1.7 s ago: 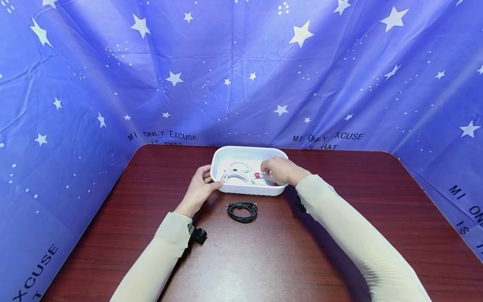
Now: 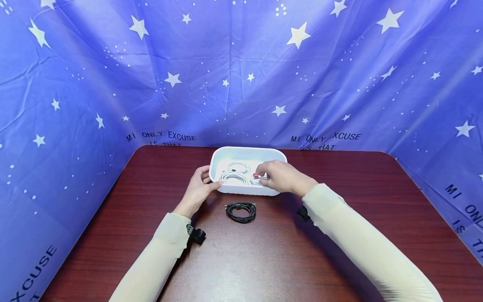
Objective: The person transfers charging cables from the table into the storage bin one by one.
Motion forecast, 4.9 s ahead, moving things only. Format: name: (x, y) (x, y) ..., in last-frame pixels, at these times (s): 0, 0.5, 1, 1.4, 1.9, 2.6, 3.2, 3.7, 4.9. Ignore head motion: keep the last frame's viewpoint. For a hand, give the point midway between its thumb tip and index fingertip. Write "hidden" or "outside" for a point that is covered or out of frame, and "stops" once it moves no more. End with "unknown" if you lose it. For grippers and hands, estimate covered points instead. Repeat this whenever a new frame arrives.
coiled black cable: (241, 212) (241, 212) (241, 212) (241, 212) (241, 212) (240, 212) (241, 217) (242, 218) (247, 204)
right hand: (264, 179) (261, 182) (256, 188) (251, 194) (246, 204) (247, 209) (250, 212) (250, 213) (253, 199)

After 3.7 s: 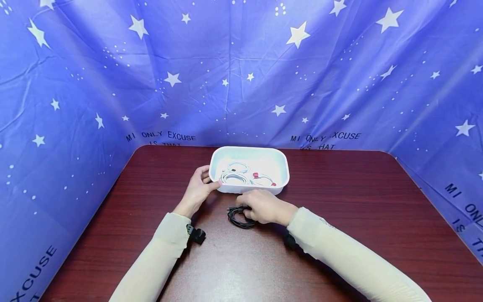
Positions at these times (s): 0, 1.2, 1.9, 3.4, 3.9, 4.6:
coiled black cable: (242, 217) (247, 204) (256, 182) (263, 164) stops
right hand: (250, 212) (253, 199) (262, 176) (268, 158) (267, 160) (273, 163)

